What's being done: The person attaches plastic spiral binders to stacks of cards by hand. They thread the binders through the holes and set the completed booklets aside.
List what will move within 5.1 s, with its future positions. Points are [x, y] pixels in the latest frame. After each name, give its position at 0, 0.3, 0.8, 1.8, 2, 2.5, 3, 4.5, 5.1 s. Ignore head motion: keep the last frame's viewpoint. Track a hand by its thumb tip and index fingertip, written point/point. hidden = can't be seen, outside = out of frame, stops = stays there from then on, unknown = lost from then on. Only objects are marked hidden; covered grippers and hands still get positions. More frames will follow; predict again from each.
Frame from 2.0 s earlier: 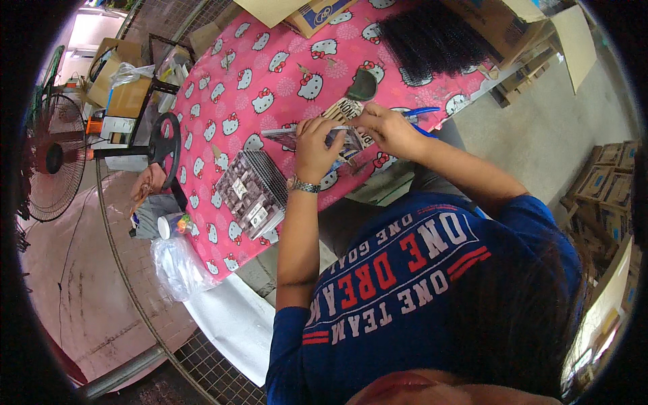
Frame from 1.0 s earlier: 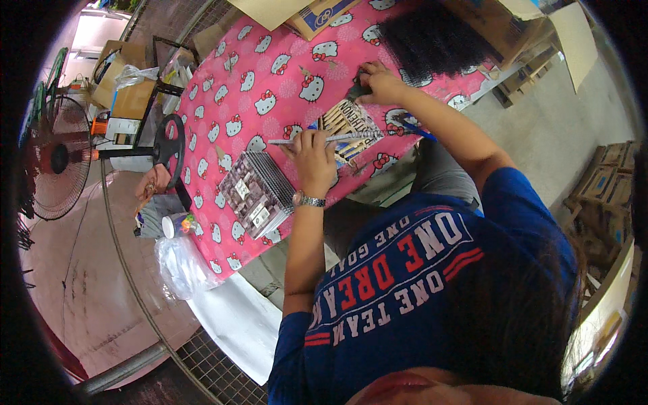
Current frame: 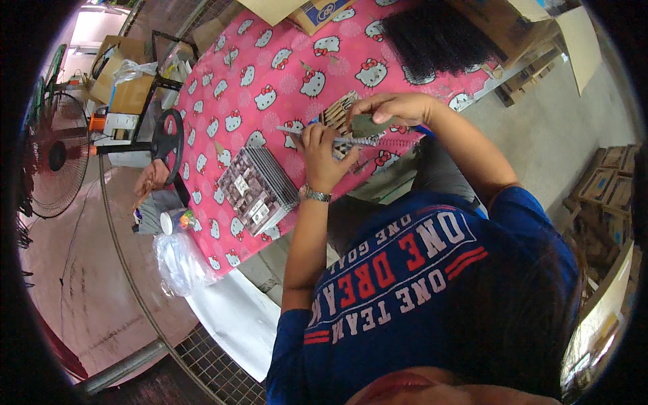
spiral booklet with gray photo collage cover: [328, 141] [327, 137] [340, 142] [343, 143] [342, 143] [338, 140] [339, 134] [337, 114] [236, 177]
dark green rubber pad: [368, 125] [350, 126] [356, 129] [332, 127] [329, 121] [319, 123] [319, 108] [359, 82] [359, 82]
blue-handled pliers: [421, 130] [421, 130] [421, 130] hidden hidden hidden hidden [328, 159] [410, 117]
left hand: [355, 149]/[338, 134] [325, 139]/[315, 126] [341, 147]/[332, 135] [339, 142]/[322, 123] [320, 138]/[306, 120] [312, 137]/[303, 124] [311, 132]/[304, 122] [311, 156]/[308, 148] [227, 218]/[224, 213]
right hand: [366, 129]/[350, 127] [357, 128]/[344, 122] [363, 133]/[352, 124] [339, 128]/[334, 129] [330, 124]/[325, 126] [324, 126]/[318, 124] [333, 116]/[329, 108] [338, 171]/[323, 146] [411, 126]/[407, 105]

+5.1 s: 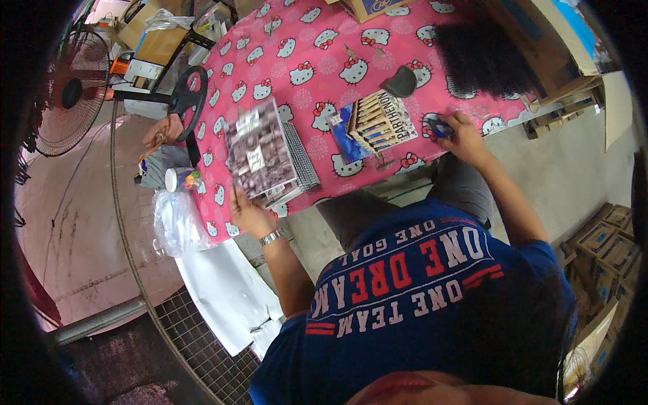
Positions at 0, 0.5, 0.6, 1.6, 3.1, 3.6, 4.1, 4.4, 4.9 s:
spiral booklet with gray photo collage cover: [260, 150] [265, 169] stops
booklet with Parthenon cover: [372, 125] [372, 125] [372, 125] [373, 122] [357, 135] stops
blue-handled pliers: [440, 128] [446, 142] stops
black plastic spiral coil: hidden hidden hidden [495, 77] [424, 128] [421, 126] [426, 140] [414, 132] [412, 140]
left hand: [239, 189]/[236, 184] [255, 203]/[246, 201] [257, 202]/[248, 200] [381, 149]/[387, 137] [385, 134]/[383, 124] [386, 135]/[385, 126] [389, 135]/[390, 123] [391, 140]/[396, 126] [393, 144]/[380, 129]
right hand: [442, 137]/[442, 116] [479, 55]/[487, 51] [481, 54]/[487, 51] [495, 65]/[488, 52] [423, 133]/[413, 121] [425, 130]/[414, 119] [424, 145]/[412, 133] [416, 141]/[412, 124] [399, 94]/[398, 72]

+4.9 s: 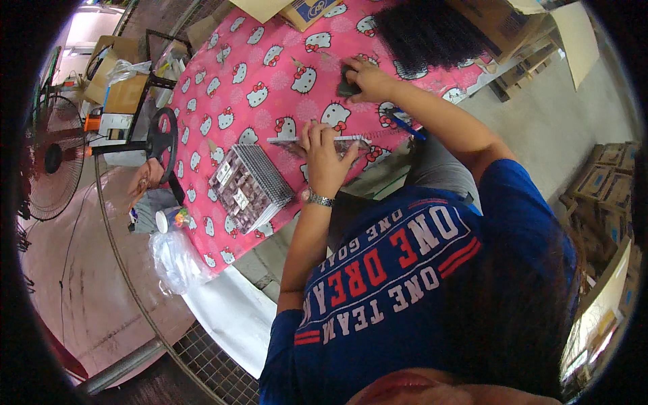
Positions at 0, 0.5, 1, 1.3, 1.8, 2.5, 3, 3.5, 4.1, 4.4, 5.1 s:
booklet with Parthenon cover: [319, 145] [320, 147] [320, 149] [321, 148] [326, 149] [328, 140] [319, 144] [320, 142] [333, 142] [332, 147] [342, 150]
dark green rubber pad: [348, 83] [365, 131] [348, 139] [338, 127] [331, 136] [353, 92] [341, 87] [341, 87] [349, 90] [323, 134] [323, 129]
black plastic spiral coil: [370, 135] [363, 148] [358, 149] [353, 148] [350, 146] [341, 129] [318, 134] [319, 134] [335, 133] [335, 145] [347, 149]
left hand: [352, 143]/[336, 132] [356, 155]/[338, 143] [354, 157]/[336, 142] [340, 150]/[325, 134] [329, 151]/[314, 137] [318, 139]/[313, 130] [314, 144]/[307, 135] [314, 142]/[306, 136] [306, 146]/[298, 136] [315, 155]/[301, 147] [321, 152]/[311, 141]
right hand: [351, 93]/[345, 72] [381, 136]/[353, 139] [364, 147]/[350, 139] [351, 138]/[337, 136] [339, 140]/[327, 135] [356, 101]/[348, 78] [333, 141]/[330, 122] [328, 132]/[326, 124] [354, 101]/[340, 89] [328, 134]/[320, 135] [324, 145]/[319, 141]

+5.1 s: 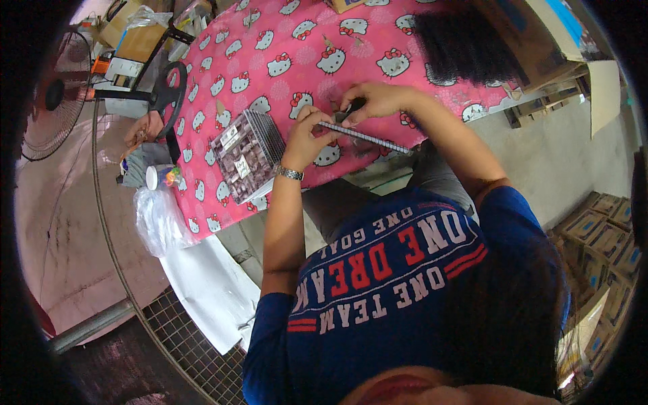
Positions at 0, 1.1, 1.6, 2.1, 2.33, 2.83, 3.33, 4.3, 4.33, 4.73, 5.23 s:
booklet with Parthenon cover: [359, 137] [342, 104] [357, 106] [290, 115] [222, 169] [241, 145] [251, 149] [328, 79] stops
dark green rubber pad: [348, 110] hidden [376, 76] stops
blue-handled pliers: hidden [418, 122] [340, 146] [363, 145] [389, 125] [390, 125] [394, 118] stops
black plastic spiral coil: [363, 137] [342, 96] [349, 94] [302, 105] [235, 152] [265, 142] hidden hidden hidden hidden hidden
left hand: [338, 134]/[330, 120] [316, 126]/[310, 117] [322, 130]/[316, 115] [264, 128]/[258, 116] [200, 125]/[202, 116] [246, 155]/[227, 145] [241, 159]/[224, 150] [307, 143]/[281, 148] [310, 140]/[285, 144] [295, 146]/[273, 149] [326, 142]/[299, 137]
right hand: [346, 126]/[340, 122] [417, 129]/[423, 111] [350, 156]/[338, 125] [363, 158]/[356, 135] [394, 137]/[390, 116] [396, 136]/[389, 114] [396, 136]/[386, 114] outside outside outside outside

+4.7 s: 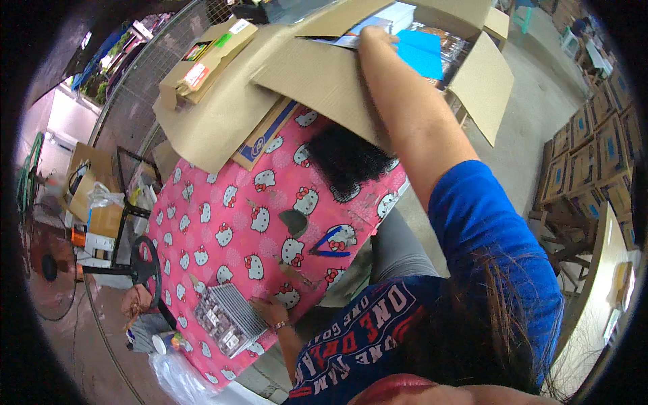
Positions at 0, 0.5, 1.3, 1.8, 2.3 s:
stack of St. Basil's Cathedral cards: [354, 35] [391, 19] [349, 28] [307, 46] [215, 224]
left hand: [268, 289]/[251, 295] [287, 281]/[266, 283] [310, 255]/[301, 244] [240, 167]/[263, 130] [194, 254]/[199, 216]
right hand: [381, 31]/[392, 41] [384, 23]/[392, 33] [359, 15]/[370, 21] [367, 83]/[365, 58] [260, 241]/[255, 181]

